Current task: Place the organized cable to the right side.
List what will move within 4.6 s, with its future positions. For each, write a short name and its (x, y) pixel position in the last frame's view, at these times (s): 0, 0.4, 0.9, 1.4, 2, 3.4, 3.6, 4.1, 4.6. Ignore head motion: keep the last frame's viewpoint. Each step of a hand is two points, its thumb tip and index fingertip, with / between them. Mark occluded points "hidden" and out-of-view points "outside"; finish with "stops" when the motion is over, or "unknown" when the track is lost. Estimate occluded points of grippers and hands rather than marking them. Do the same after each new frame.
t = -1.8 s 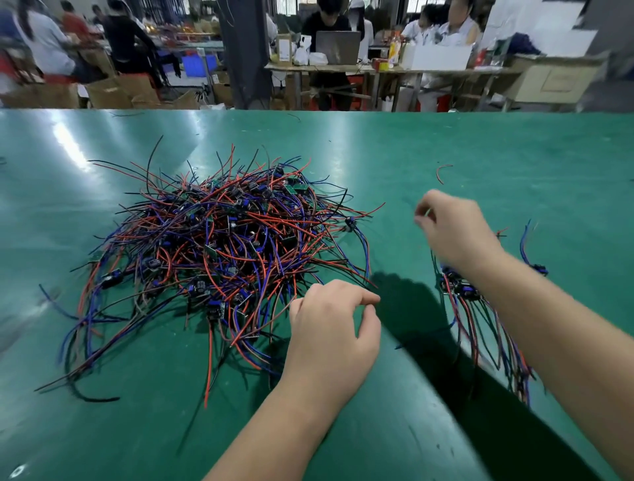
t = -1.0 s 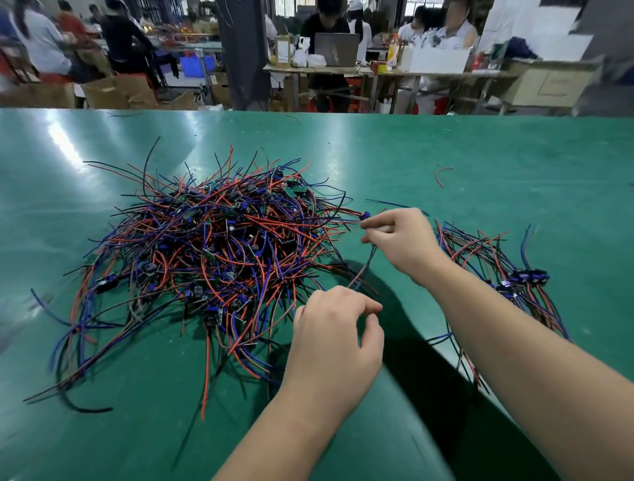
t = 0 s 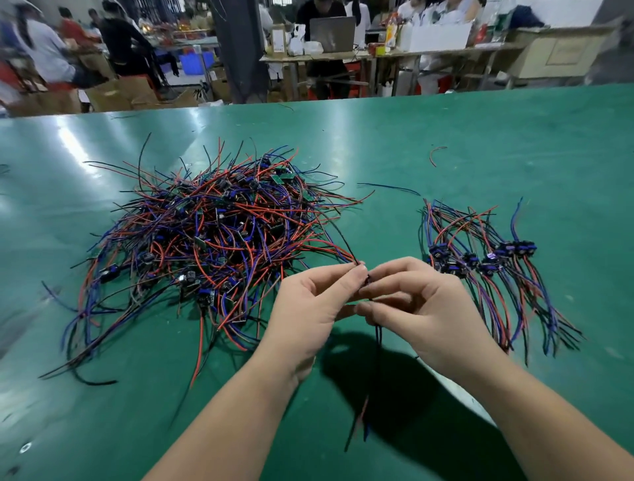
multicolored cable with small black module: (368, 281) (394, 316) (393, 323) (407, 361) (376, 275) (421, 343) (419, 354) (361, 292) (468, 218)
left hand: (368, 268)/(375, 269) (394, 295)/(413, 313) (401, 307)/(411, 327) (414, 349)/(412, 364) (381, 281)/(373, 260) (436, 362)/(418, 353) (431, 369)/(413, 354) (377, 286)/(369, 289) (353, 264)/(392, 290)
right hand: (359, 307)/(358, 299) (388, 291)/(367, 295) (404, 287)/(395, 292) (448, 243)/(457, 243) (405, 287)/(403, 261) (445, 238)/(455, 244) (456, 227)/(464, 242) (392, 266)/(403, 272) (459, 217)/(469, 209)

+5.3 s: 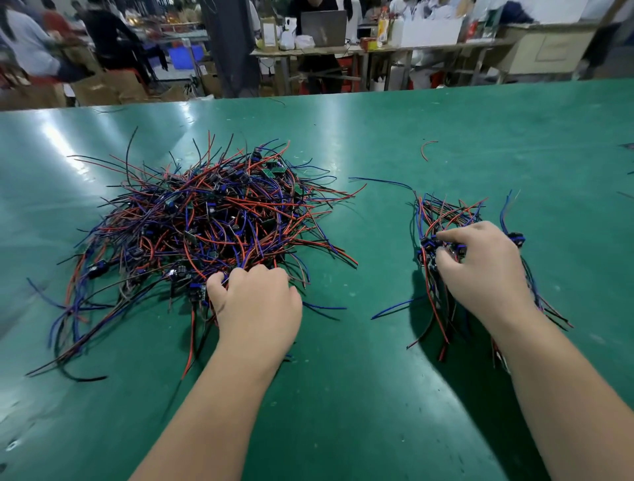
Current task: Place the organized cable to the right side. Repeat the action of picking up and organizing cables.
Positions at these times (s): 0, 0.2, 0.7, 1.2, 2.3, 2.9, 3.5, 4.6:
multicolored cable with small black module: hidden hidden (265, 285) (278, 330) (390, 287) (396, 305) (427, 354) (404, 262)
left hand: (287, 277)/(283, 280) (299, 257)/(303, 269) (276, 265)/(262, 275) (412, 302)/(408, 284) (398, 301)/(391, 294) (397, 287)/(410, 302) (423, 344)/(443, 333) (359, 294)/(397, 278)
right hand: (441, 248)/(436, 234) (425, 248)/(414, 240) (400, 263)/(386, 258) (350, 329)/(336, 322) (391, 266)/(372, 268) (389, 282)/(392, 281) (445, 230)/(456, 232) (408, 245)/(403, 251)

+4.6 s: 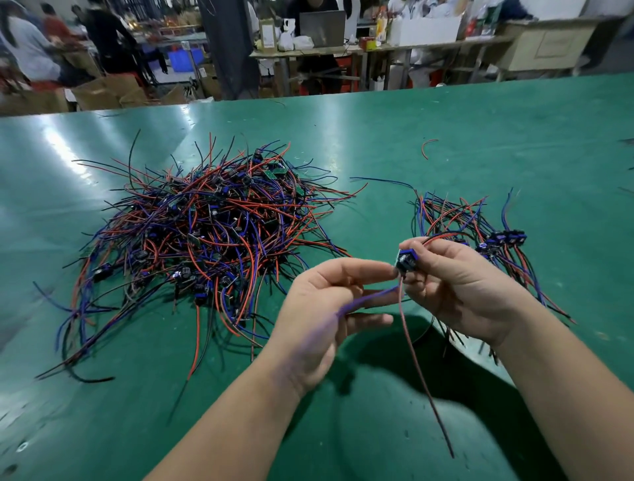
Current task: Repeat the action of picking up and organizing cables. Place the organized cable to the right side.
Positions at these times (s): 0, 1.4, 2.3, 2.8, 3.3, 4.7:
multicolored cable with small black module: (406, 261) (372, 279) (485, 257) hidden hidden hidden
multicolored cable with small black module: hidden hidden hidden (284, 267) (376, 347) (394, 274)
left hand: (361, 294)/(399, 277) (373, 271)/(377, 280) (310, 291)/(287, 271) (298, 250)/(305, 243) (396, 294)/(362, 266) (397, 282)/(392, 280)
right hand: (410, 244)/(405, 250) (365, 295)/(369, 277) (494, 257)/(485, 264) (444, 246)/(429, 241) (394, 280)/(378, 270) (389, 277)/(387, 272)

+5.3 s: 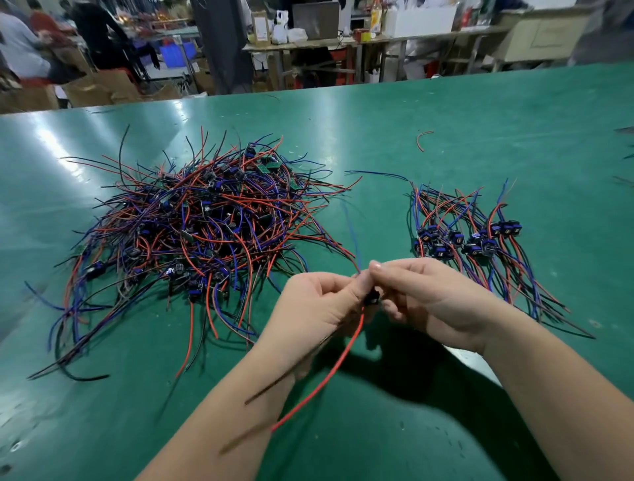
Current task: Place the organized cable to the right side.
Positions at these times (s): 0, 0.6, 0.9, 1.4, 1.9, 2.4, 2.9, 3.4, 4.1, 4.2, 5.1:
multicolored cable with small black module: (369, 296) (379, 290) (381, 301) (409, 347) (343, 245) (359, 259) (399, 273) (395, 315) (359, 285) (360, 285) (476, 250)
left hand: (378, 274)/(379, 302) (396, 299)/(384, 305) (393, 313)/(381, 320) (424, 363)/(407, 356) (349, 251)/(339, 243) (360, 253)/(370, 255) (371, 250)/(385, 277) (415, 324)/(394, 318) (366, 270)/(356, 275) (367, 270)/(355, 276) (302, 282)/(290, 257)
right hand: (369, 268)/(355, 283) (369, 278)/(373, 288) (367, 283)/(375, 295) (485, 193)/(487, 198) (365, 296)/(367, 260) (357, 277)/(358, 253) (399, 258)/(391, 263) (439, 219)/(448, 228) (358, 293)/(362, 280) (354, 301)/(362, 282) (464, 258)/(475, 255)

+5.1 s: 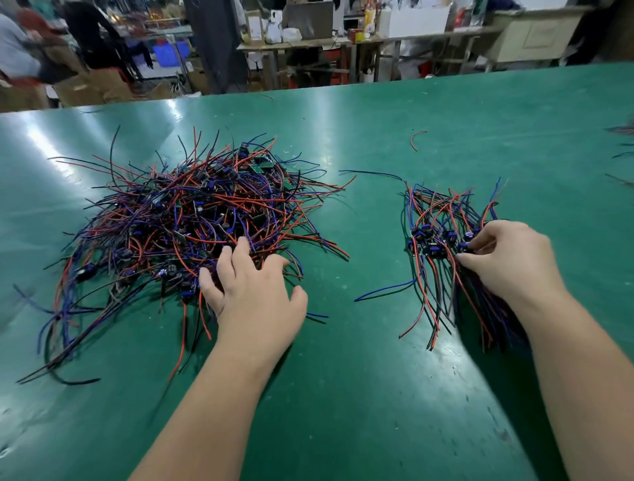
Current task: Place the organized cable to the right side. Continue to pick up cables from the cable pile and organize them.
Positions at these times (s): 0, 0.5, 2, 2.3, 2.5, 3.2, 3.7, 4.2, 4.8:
multicolored cable with small black module: hidden hidden (288, 278) (326, 279) (332, 295) (401, 268) (421, 268) (360, 282) (378, 325)
multicolored cable with small black module: hidden hidden (275, 329) (344, 314) (347, 321) (384, 342) (281, 297) (263, 294) (263, 294)
left hand: (297, 282)/(284, 257) (278, 278)/(272, 266) (286, 235)/(289, 225) (325, 238)/(335, 238) (349, 256)/(346, 253) (388, 330)/(387, 321) (287, 260)/(264, 287) (386, 288)/(388, 295) (397, 320)/(397, 335)
right hand: (457, 257)/(468, 254) (447, 239)/(437, 242) (364, 285)/(358, 282) (361, 277)/(351, 274) (362, 260)/(353, 261) (422, 215)/(409, 231) (430, 210)/(416, 222) (368, 275)/(356, 262) (380, 258)/(376, 262)

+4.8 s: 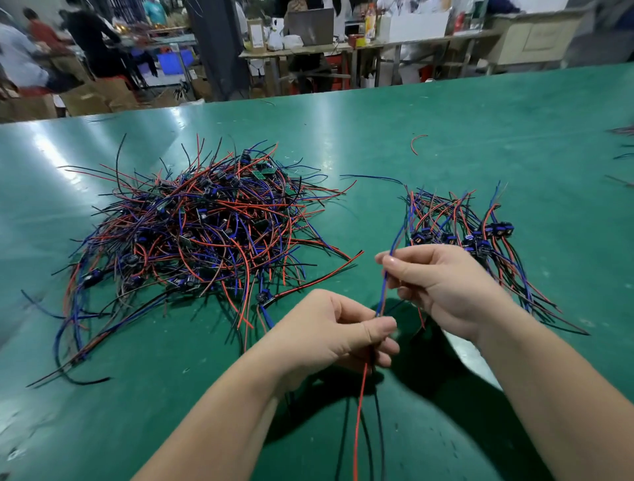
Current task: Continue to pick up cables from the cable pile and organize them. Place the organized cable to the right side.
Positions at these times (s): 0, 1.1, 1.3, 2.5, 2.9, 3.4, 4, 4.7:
multicolored cable with small black module: (377, 328) (333, 264) (354, 278) (407, 412) (349, 289) (437, 216) (492, 249) (486, 252)
multicolored cable with small black module: (265, 297) (265, 297) (265, 297) (265, 297) (273, 300) (282, 303) (293, 307) (339, 301)
left hand: (395, 323)/(395, 338) (364, 267)/(332, 261) (389, 292)/(348, 275) (430, 406)/(417, 388) (358, 274)/(352, 277) (317, 261)/(324, 253) (307, 281)/(311, 256) (352, 260)/(339, 241)
right hand: (378, 262)/(375, 266) (369, 285)/(357, 277) (376, 269)/(373, 268) (464, 206)/(467, 214) (405, 226)/(411, 222) (433, 224)/(429, 202) (501, 254)/(490, 246) (377, 259)/(369, 260)

